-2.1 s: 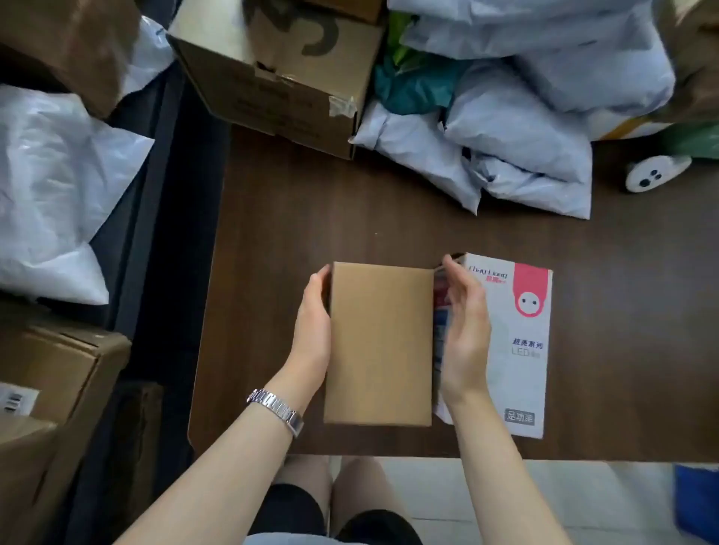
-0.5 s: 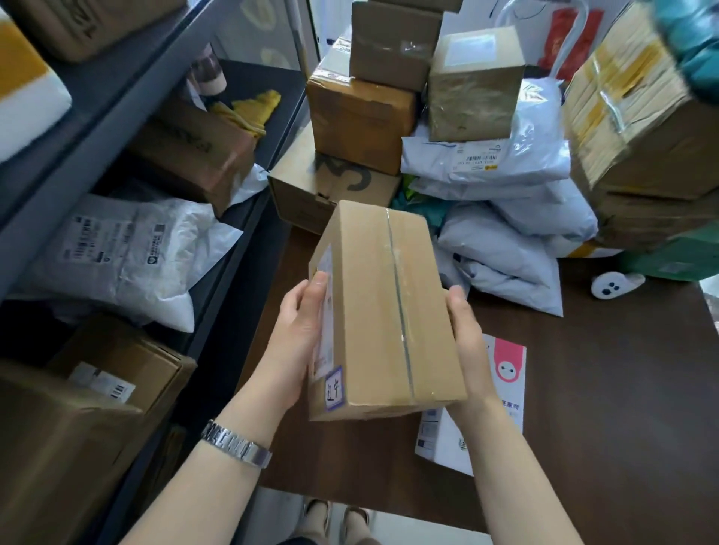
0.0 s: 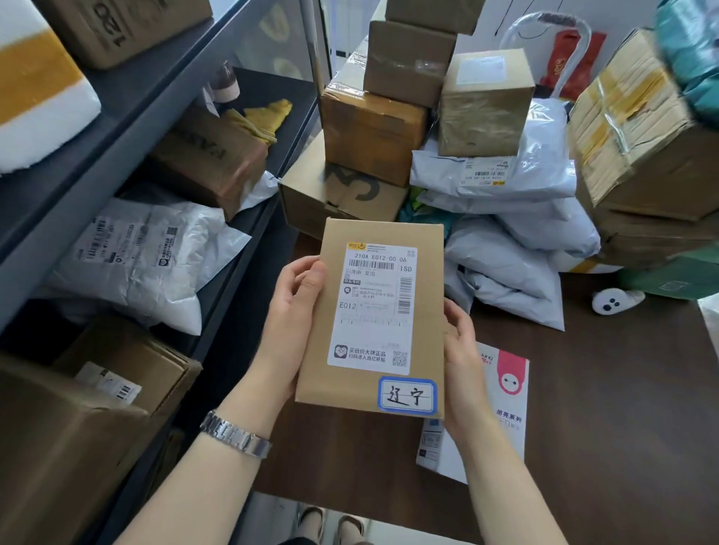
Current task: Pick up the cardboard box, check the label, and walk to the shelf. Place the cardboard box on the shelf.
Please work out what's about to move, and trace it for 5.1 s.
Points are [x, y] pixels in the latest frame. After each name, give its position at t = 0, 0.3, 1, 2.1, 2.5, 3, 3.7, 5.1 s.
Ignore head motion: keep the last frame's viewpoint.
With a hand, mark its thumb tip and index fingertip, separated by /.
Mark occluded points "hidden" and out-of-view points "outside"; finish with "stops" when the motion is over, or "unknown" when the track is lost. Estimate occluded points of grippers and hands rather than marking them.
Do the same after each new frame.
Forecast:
brown cardboard box with blue-edged sticker: [374, 318] [374, 307] [394, 250] outside hidden hidden hidden hidden
left hand: [321, 264]/[327, 262] [314, 261]/[324, 253] [300, 220]/[315, 179] unknown
right hand: [429, 317]/[428, 297] [444, 292]/[412, 285] [469, 263]/[468, 219] outside unknown

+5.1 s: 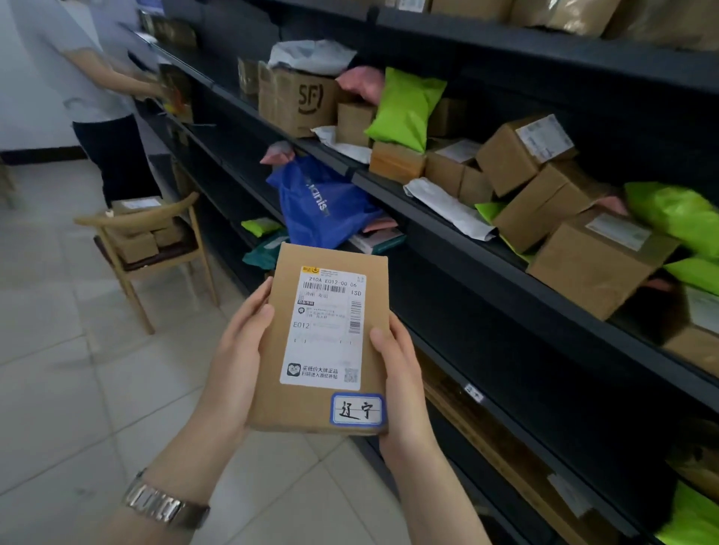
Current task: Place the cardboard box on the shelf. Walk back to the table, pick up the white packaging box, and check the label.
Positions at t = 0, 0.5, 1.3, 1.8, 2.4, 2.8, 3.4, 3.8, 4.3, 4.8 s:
brown cardboard box with blue-edged sticker: [324, 338] [322, 257] [410, 286] [420, 285] [426, 274] [426, 274] [426, 274] [426, 274] hidden hidden
left hand: [272, 303]/[276, 274] [298, 212]/[315, 224] [396, 266]/[399, 272] [412, 269]/[414, 265] [396, 244]/[398, 244] [376, 218]/[389, 214] [340, 247]/[363, 243] [458, 327]/[499, 332] outside unknown
right hand: [367, 330]/[375, 306] [350, 258]/[362, 250] [429, 291]/[433, 295] [437, 288]/[447, 287] [457, 292]/[466, 299] [448, 275]/[454, 270] [437, 337]/[442, 317] outside/[644, 527] unknown

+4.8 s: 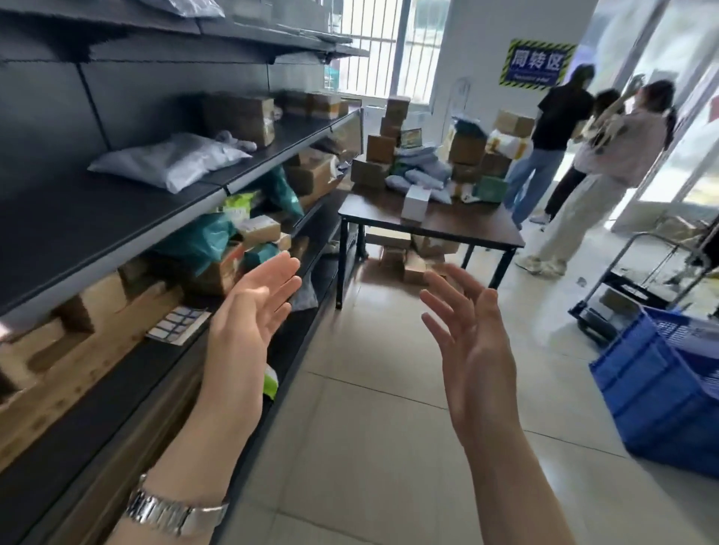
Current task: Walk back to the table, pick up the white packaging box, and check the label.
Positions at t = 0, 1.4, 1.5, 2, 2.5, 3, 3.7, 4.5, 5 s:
white and pink LED bulb box: [416, 203] [416, 203] [416, 203] [416, 203] [419, 204] [420, 196] [429, 148] [428, 160] [430, 159]
left hand: [257, 294]/[291, 257] [397, 137]/[404, 128] [401, 136]/[407, 129] [407, 147]/[413, 142] [416, 185]/[410, 188] [418, 177]/[415, 181] [417, 138]/[425, 141] [420, 148]/[427, 155] [422, 151]/[419, 151]
right hand: [489, 289]/[444, 268] [456, 147]/[445, 141] [455, 148]/[445, 143] [447, 150]/[443, 149] [428, 186]/[435, 192] [429, 179]/[429, 186] [440, 131]/[437, 137] [438, 143]/[436, 149] [441, 145]/[441, 146]

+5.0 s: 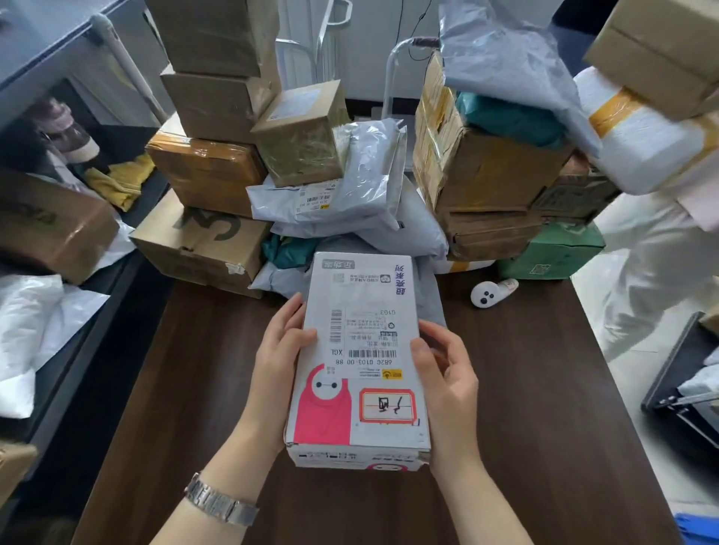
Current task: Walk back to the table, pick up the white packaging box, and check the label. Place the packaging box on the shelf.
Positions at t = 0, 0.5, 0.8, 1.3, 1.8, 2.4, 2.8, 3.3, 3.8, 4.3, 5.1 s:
white and pink LED bulb box: [359, 360] [360, 344] [376, 350] [370, 378] [411, 416] [359, 385] [407, 386] [337, 400] [309, 404] [224, 492] hidden
left hand: [320, 328]/[310, 295] [315, 318]/[310, 297] [323, 326]/[314, 305] [224, 335]/[303, 327] [359, 519]/[362, 462] [334, 488]/[337, 440] [312, 485]/[330, 408] [296, 365]/[321, 354] [245, 371]/[254, 332] [132, 461]/[149, 376] unknown
right hand: [406, 343]/[409, 324] [406, 335]/[398, 310] [419, 334]/[407, 307] [405, 333]/[379, 308] [393, 300]/[370, 316] [521, 318]/[476, 316] [470, 328]/[445, 313] [399, 311]/[421, 307] [334, 391]/[368, 330] [282, 497]/[308, 375] unknown

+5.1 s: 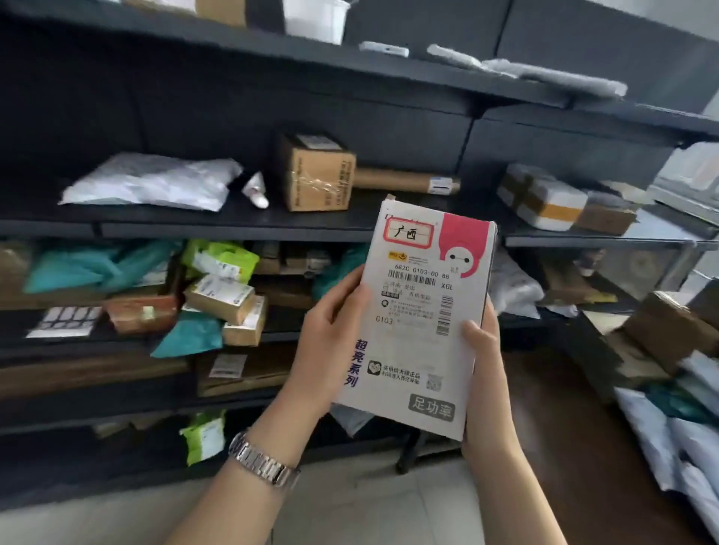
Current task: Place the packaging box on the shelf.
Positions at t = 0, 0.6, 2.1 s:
white and pink LED bulb box: [416, 318] outside outside
left hand: [371, 287]/[379, 267] outside outside
right hand: [458, 323]/[460, 277] outside outside

